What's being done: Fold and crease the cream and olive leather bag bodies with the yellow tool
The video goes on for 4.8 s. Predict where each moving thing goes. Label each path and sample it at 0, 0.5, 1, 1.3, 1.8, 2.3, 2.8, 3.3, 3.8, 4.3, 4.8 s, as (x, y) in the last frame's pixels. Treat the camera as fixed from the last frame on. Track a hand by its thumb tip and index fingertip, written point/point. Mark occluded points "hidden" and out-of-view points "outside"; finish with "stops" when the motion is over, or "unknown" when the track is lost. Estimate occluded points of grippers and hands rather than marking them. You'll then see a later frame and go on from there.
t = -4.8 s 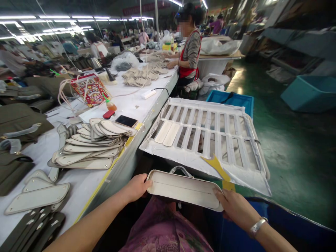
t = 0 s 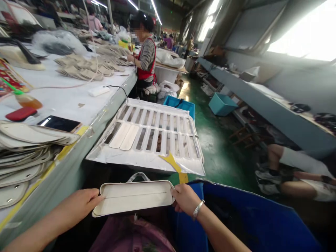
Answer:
cream and olive leather bag body: (134, 197) (131, 199) (130, 198) (130, 197) (131, 198) (129, 197) (135, 201) (136, 205) (137, 198) (138, 205) (139, 213)
left hand: (102, 196)/(92, 207) (159, 220)/(164, 198) (159, 218)/(162, 197) (156, 210)/(163, 196) (157, 218)/(164, 197) (157, 219)/(164, 197) (95, 197)/(91, 197) (96, 202)/(107, 188) (102, 194)/(115, 182) (148, 194)/(161, 195) (150, 204)/(161, 200)
right hand: (170, 190)/(173, 200) (170, 187)/(170, 200) (169, 190)/(169, 202) (169, 191)/(169, 202) (171, 187)/(171, 197) (165, 193)/(171, 203) (162, 195)/(165, 193) (160, 204)/(167, 206) (165, 195)/(168, 199) (169, 192)/(165, 196) (168, 199)/(166, 204)

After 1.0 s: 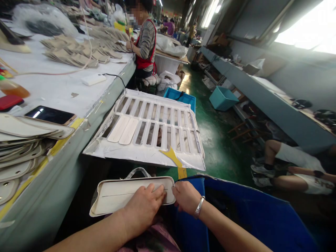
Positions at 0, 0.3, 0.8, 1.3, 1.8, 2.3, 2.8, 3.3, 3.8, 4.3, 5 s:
cream and olive leather bag body: (132, 195) (133, 194) (133, 196) (132, 194) (138, 198) (139, 203) (140, 195) (141, 203) (142, 212) (140, 208) (140, 204)
left hand: (163, 216)/(166, 194) (159, 208)/(167, 194) (161, 216)/(168, 194) (162, 218)/(168, 195) (96, 196)/(91, 195) (96, 201)/(108, 185) (103, 192)/(117, 178) (152, 192)/(165, 193) (154, 203)/(165, 198) (155, 201)/(162, 191) (133, 196)/(147, 188)
right hand: (173, 187)/(173, 199) (173, 188)/(173, 199) (176, 185)/(175, 194) (168, 189)/(175, 201) (166, 193)/(169, 190) (164, 201)/(171, 203) (170, 192)/(171, 196) (173, 189)/(169, 193) (172, 197)/(170, 202) (169, 195)/(168, 196) (152, 190)/(145, 189)

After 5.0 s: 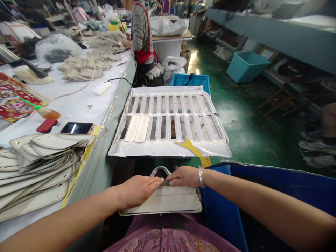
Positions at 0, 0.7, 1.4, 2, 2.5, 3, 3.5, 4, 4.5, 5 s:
cream and olive leather bag body: (161, 198) (157, 196) (160, 194) (163, 197) (160, 199) (161, 198) (159, 201) (158, 205) (161, 199) (158, 198)
left hand: (153, 191)/(165, 182) (130, 188)/(142, 182) (130, 192)/(140, 181) (163, 214)/(168, 193) (182, 215)/(186, 212) (184, 208)/(185, 212) (183, 209)/(183, 208) (165, 213)/(164, 216) (151, 213)/(150, 211) (145, 209)/(148, 210)
right hand: (170, 184)/(164, 184) (147, 183)/(142, 184) (142, 181)/(140, 183) (195, 193)/(187, 179) (200, 211)/(197, 211) (199, 208)/(198, 213) (199, 226)/(186, 210) (191, 232)/(182, 210) (175, 226)/(167, 207) (160, 219)/(158, 203)

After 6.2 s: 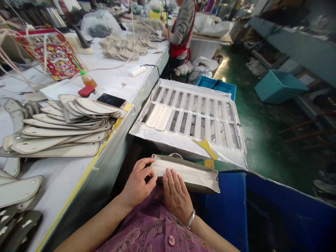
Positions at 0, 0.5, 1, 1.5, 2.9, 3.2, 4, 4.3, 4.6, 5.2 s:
cream and olive leather bag body: (184, 175) (188, 175) (190, 179) (181, 174) (186, 174) (202, 174) (189, 173) (191, 176) (191, 175) (192, 173)
yellow forked creasing tool: (206, 147) (206, 147) (206, 147) (206, 147) (208, 145) (221, 160) (224, 182) (254, 187) (234, 187) (223, 181)
left hand: (154, 175)/(155, 178) (153, 172)/(156, 165) (169, 188)/(180, 163) (159, 184)/(176, 163) (208, 197)/(209, 169) (214, 197)/(218, 168) (219, 148)/(219, 165) (227, 154)/(232, 176) (225, 153)/(233, 177) (218, 154)/(228, 181)
right hand: (167, 189)/(164, 175) (170, 187)/(166, 172) (189, 196)/(195, 174) (181, 189)/(184, 163) (211, 149)/(212, 148) (233, 166)/(231, 165) (230, 172)/(227, 173) (256, 182)/(251, 195) (232, 180)/(238, 191) (221, 162)/(221, 173)

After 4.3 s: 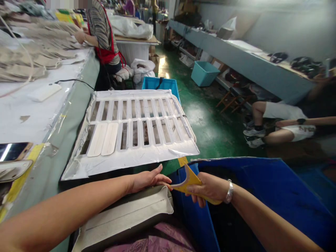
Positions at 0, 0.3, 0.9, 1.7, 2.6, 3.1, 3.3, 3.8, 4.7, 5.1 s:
cream and olive leather bag body: (126, 218) (125, 219) (126, 214) (125, 217) (122, 226) (123, 222) stops
yellow forked creasing tool: (192, 185) (180, 193) (174, 187) (173, 192) (172, 202) (195, 181) (174, 182) (166, 174) (198, 229) (191, 223)
left hand: (162, 164)/(174, 184) (160, 164)/(174, 186) (156, 167)/(170, 193) (159, 180)/(155, 198) (160, 189)/(165, 197) (154, 196)/(161, 190) (152, 194)/(160, 188) unknown
right hand: (186, 188)/(190, 197) (170, 193)/(182, 197) (162, 173)/(168, 182) (158, 178)/(164, 185) (157, 183)/(163, 190) (185, 154)/(181, 179) (163, 159)/(162, 184) (160, 157)/(158, 175) (195, 224)/(188, 216) (187, 220)/(188, 223)

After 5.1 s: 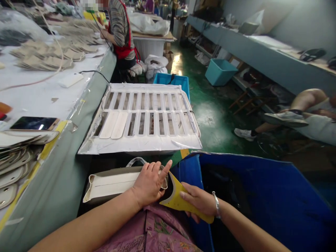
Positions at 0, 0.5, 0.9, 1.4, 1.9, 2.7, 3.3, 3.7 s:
yellow forked creasing tool: (183, 199) (179, 193) (174, 195) (169, 196) (167, 197) (194, 178) (179, 156) (180, 169)
left hand: (163, 187)/(171, 162) (157, 185)/(174, 164) (151, 192)/(172, 170) (150, 214)/(167, 168) (158, 207)/(165, 164) (161, 199)/(158, 166) (160, 189)/(160, 165) (158, 198)/(156, 165)
right hand: (179, 192)/(180, 197) (170, 186)/(174, 191) (167, 187)/(171, 197) (167, 188)/(166, 197) (165, 189)/(163, 198) (189, 171)/(185, 172) (172, 154)/(169, 158) (172, 165)/(167, 167)

